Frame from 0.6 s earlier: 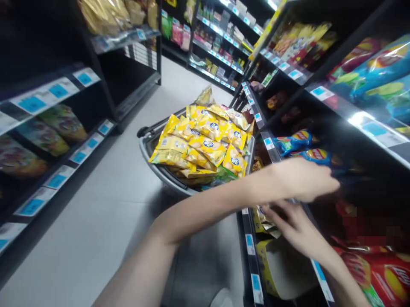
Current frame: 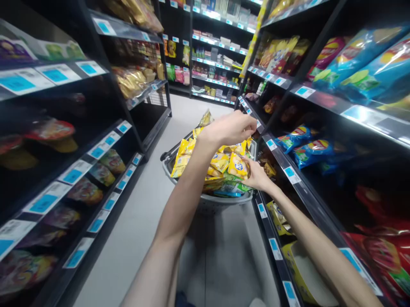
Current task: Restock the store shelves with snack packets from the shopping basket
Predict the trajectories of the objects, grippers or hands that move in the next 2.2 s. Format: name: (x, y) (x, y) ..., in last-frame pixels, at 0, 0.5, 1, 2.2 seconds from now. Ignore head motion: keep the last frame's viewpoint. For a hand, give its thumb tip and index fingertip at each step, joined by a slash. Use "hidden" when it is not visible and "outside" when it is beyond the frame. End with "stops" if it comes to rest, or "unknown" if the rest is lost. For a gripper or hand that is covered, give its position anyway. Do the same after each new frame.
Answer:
yellow snack packet with blue logo: (238, 166) (252, 146) (234, 127) (251, 125)
yellow snack packet with blue logo: (240, 148) (240, 148) (240, 148) (262, 143)
left hand: (249, 131)/(252, 135) (252, 142)/(244, 139) (231, 118)/(233, 119) (246, 112)/(242, 119)
right hand: (239, 182)/(241, 160) (245, 156)/(261, 139) (230, 161)/(235, 155) (254, 146)/(265, 149)

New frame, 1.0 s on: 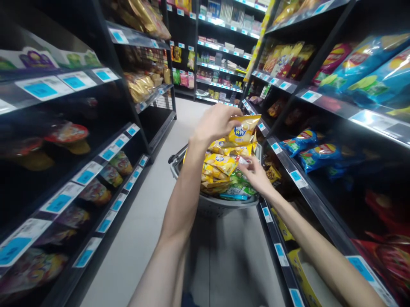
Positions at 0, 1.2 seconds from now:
yellow snack packet with blue logo: (242, 131) (260, 130)
yellow snack packet with blue logo: (240, 153) (269, 147)
left hand: (240, 122)/(241, 123) (255, 117)/(250, 124)
right hand: (237, 165)/(241, 159) (263, 151)/(273, 153)

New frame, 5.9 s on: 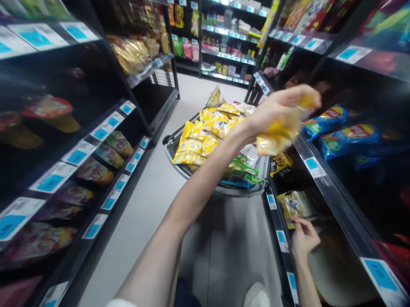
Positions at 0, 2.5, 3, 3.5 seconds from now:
left hand: (309, 109)/(321, 106) (264, 181)/(267, 178) unknown
right hand: (294, 220)/(295, 220) (307, 221)/(308, 224) (293, 223)/(291, 225) (306, 221)/(305, 225)

